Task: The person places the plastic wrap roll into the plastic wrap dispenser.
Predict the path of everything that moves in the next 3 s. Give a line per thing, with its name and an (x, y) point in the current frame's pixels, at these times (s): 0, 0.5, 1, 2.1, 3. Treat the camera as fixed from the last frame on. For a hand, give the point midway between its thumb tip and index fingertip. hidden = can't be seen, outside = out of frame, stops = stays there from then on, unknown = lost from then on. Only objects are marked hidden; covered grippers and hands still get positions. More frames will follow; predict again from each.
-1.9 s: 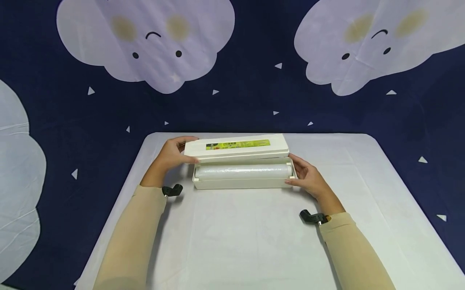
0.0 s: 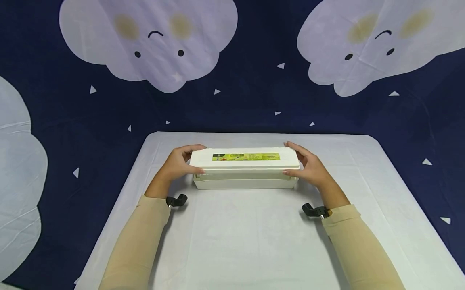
white dispenser lid with green label: (246, 158) (246, 162) (247, 165) stops
left hand: (206, 160) (206, 164) (207, 167) stops
right hand: (287, 158) (288, 162) (288, 166) stops

